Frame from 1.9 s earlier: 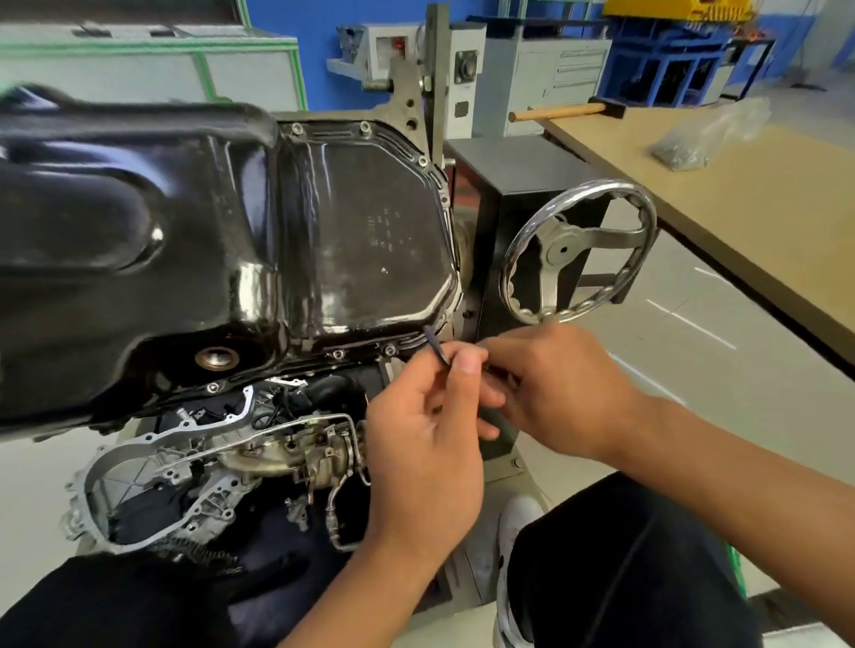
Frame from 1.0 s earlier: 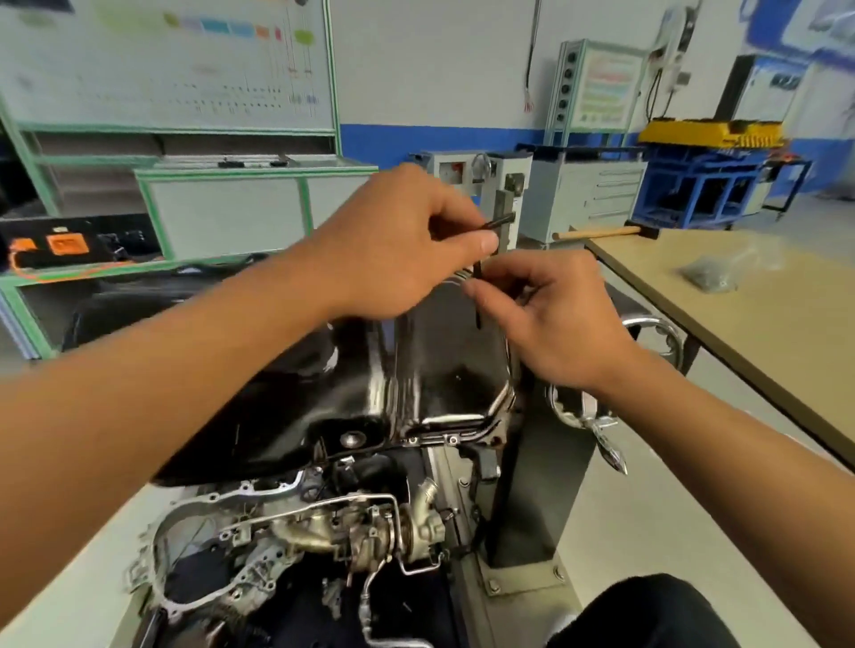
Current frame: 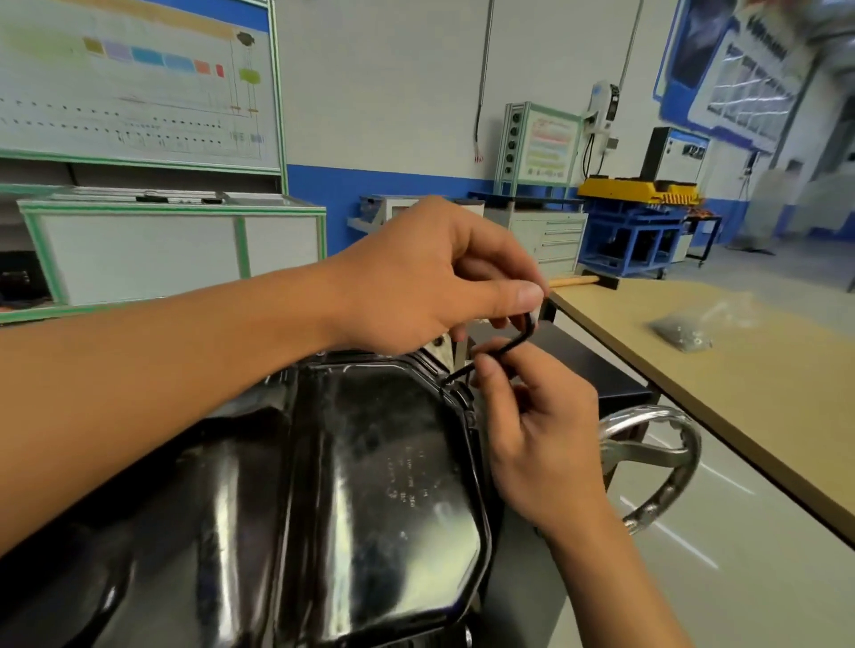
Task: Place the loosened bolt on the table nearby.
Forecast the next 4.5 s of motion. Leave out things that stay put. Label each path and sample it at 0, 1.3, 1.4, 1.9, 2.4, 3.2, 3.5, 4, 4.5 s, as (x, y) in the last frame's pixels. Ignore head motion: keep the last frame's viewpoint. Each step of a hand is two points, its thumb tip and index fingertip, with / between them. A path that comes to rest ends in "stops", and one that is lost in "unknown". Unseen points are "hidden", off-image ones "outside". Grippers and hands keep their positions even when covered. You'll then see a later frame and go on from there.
black L-shaped hex key: (497, 351) outside outside outside outside outside outside outside outside
left hand: (530, 295)/(543, 293) outside outside outside outside outside outside outside outside
right hand: (483, 358)/(471, 366) outside outside outside outside outside outside outside outside

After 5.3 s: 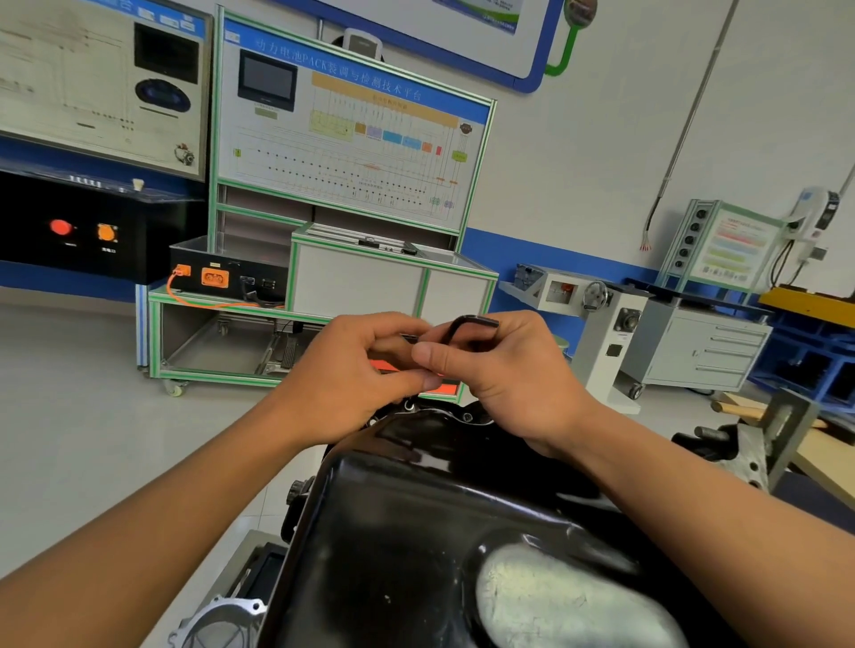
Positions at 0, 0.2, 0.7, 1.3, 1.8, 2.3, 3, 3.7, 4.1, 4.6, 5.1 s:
left hand: (439, 378)/(449, 348) (435, 378)/(448, 371) (442, 377)/(438, 374) (429, 376)/(454, 359) (433, 374)/(438, 365) (446, 378)/(429, 363) (449, 384)/(442, 378) (430, 371)/(441, 368) (428, 375)/(448, 364) (436, 379)/(431, 381) (449, 383)/(423, 373)

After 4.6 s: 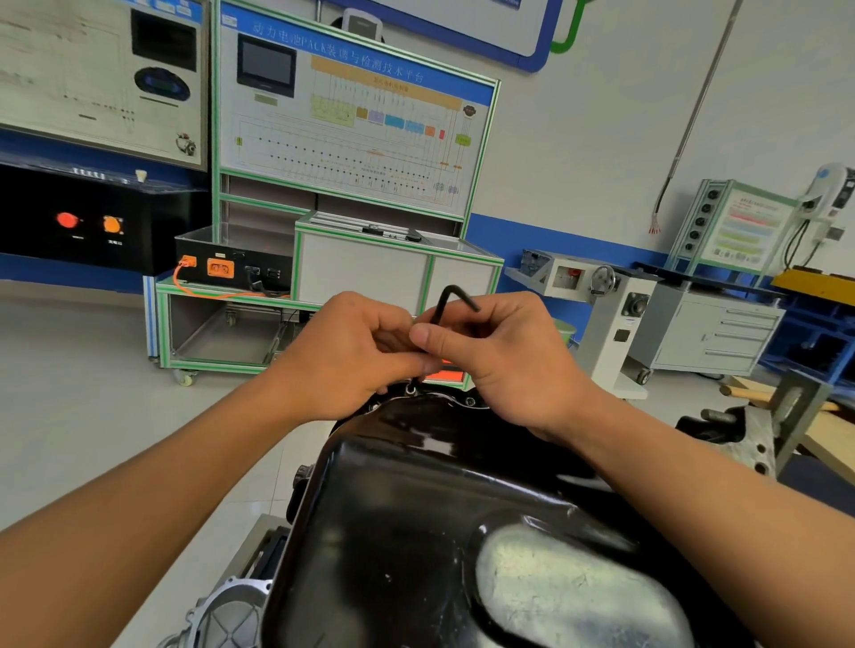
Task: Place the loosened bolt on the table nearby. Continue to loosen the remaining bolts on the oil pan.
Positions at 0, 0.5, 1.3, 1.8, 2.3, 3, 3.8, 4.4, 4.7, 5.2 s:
black L-shaped hex key: (434, 322) (441, 315) (440, 317) (436, 303) outside outside outside outside (562, 290) (491, 342)
small socket-head bolt: (410, 390) (409, 390) (412, 391) (626, 360) outside outside outside hidden hidden hidden
left hand: (437, 364)/(432, 366) (450, 368)/(424, 358) (417, 387)/(414, 401) (451, 373)/(478, 361) outside outside outside (848, 285)/outside (547, 297)/(548, 308) (489, 355)/(508, 354)
right hand: (416, 331)/(409, 324) (420, 327)/(412, 324) (422, 329)/(417, 326) (430, 313)/(417, 312) outside outside outside outside (552, 248)/(552, 258) (483, 310)/(474, 333)

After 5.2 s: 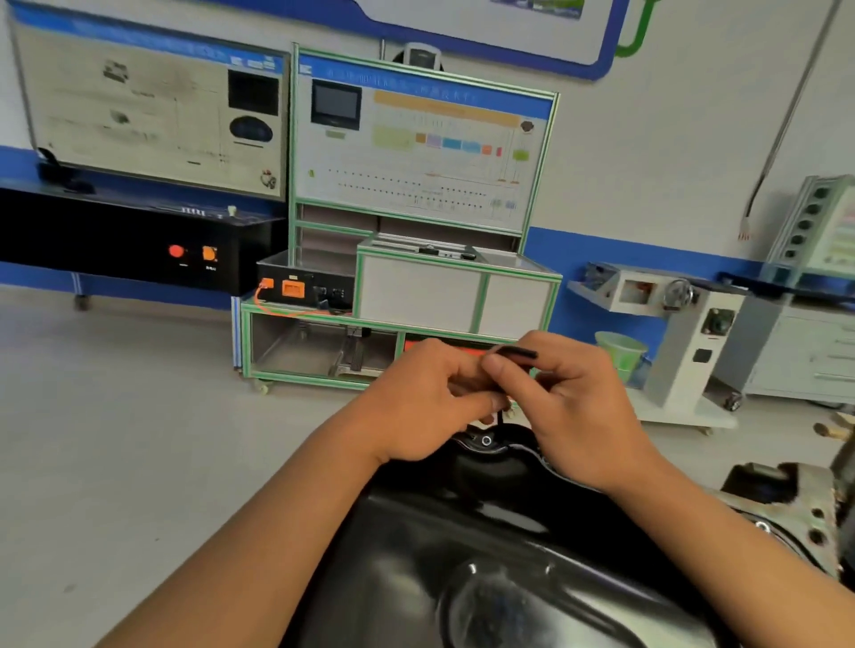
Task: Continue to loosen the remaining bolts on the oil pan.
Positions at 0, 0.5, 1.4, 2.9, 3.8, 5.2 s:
left hand: (498, 399)/(516, 400) (494, 401)/(509, 402) (511, 421)/(527, 416) (502, 412)/(521, 416) (510, 415)/(530, 421) (504, 414)/(506, 416)
right hand: (489, 358)/(482, 379) (487, 369)/(478, 385) (485, 381)/(501, 385) (480, 387)/(479, 380) (481, 388)/(489, 384) (480, 386)/(491, 383)

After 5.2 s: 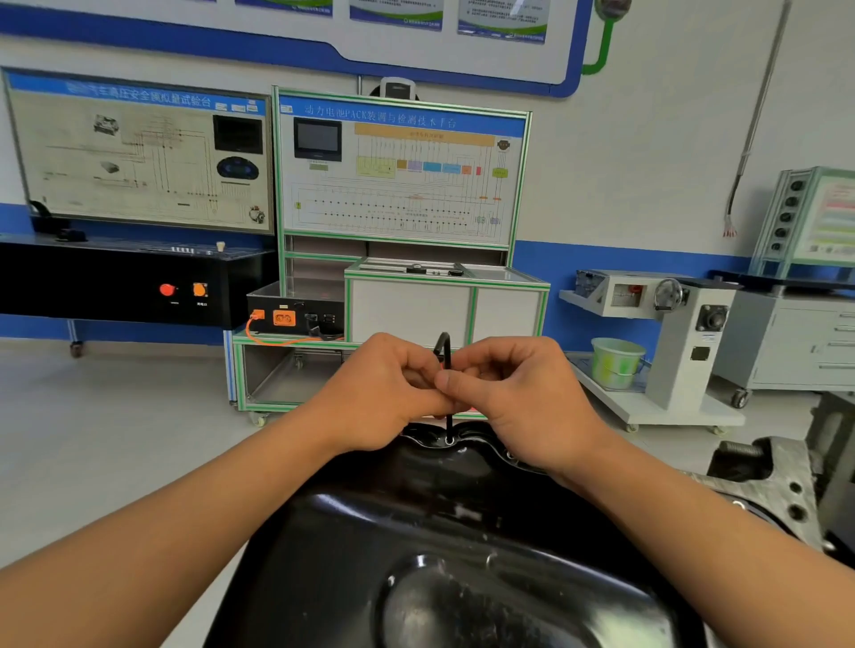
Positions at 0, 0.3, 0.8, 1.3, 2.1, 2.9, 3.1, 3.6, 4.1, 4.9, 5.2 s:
left hand: (460, 407)/(458, 407) (458, 403)/(474, 406) (459, 400)/(454, 399) (465, 411)/(444, 405) (468, 413)/(480, 401) (469, 408)/(450, 405) (467, 409)/(443, 407) (460, 398)/(473, 395) (459, 406)/(472, 400) (459, 405)/(464, 423) (473, 412)/(467, 405)
right hand: (432, 379)/(441, 374) (436, 377)/(445, 374) (438, 376)/(445, 373) (432, 378)/(449, 391) (436, 367)/(431, 372) (432, 384)/(439, 385) (432, 381)/(437, 383) (444, 361)/(430, 367) (447, 362)/(429, 366) (428, 376)/(431, 374) (433, 375)/(436, 379)

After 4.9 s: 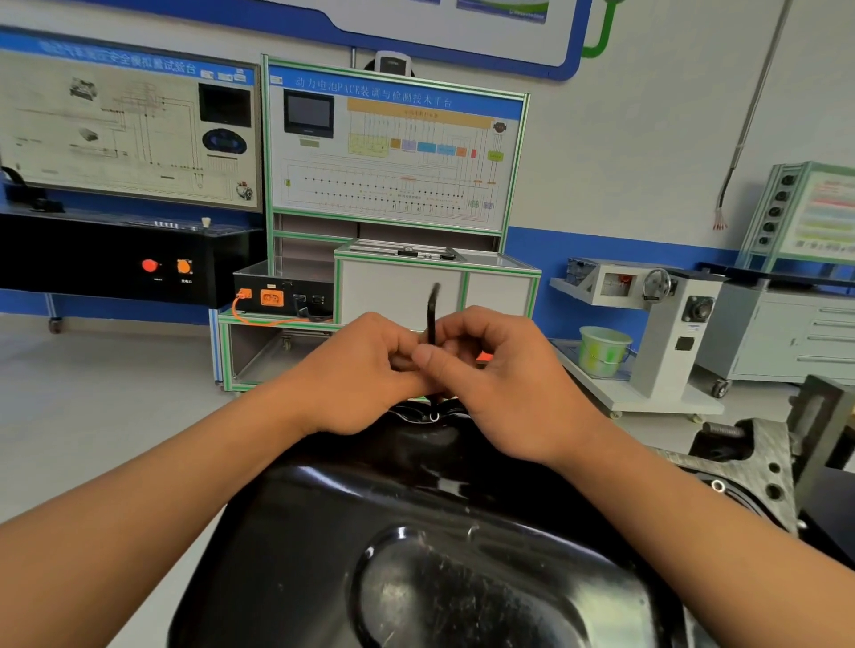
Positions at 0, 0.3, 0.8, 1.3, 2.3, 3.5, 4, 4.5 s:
black L-shaped hex key: (432, 341) (434, 355) (429, 348) (435, 356) (442, 333) (419, 354) (420, 370) (421, 370)
left hand: (446, 381)/(450, 397) (460, 387)/(455, 380) (447, 389)/(429, 385) (447, 380)/(456, 377) (451, 382)/(463, 381) (423, 409)/(430, 406) (398, 398)/(412, 412) (398, 398)/(426, 416)
right hand: (415, 350)/(418, 348) (420, 349)/(423, 354) (413, 355)/(423, 348) (425, 344)/(415, 352) (432, 341)/(426, 361) (417, 363)/(410, 375) (409, 374)/(409, 371) (405, 376)/(415, 387)

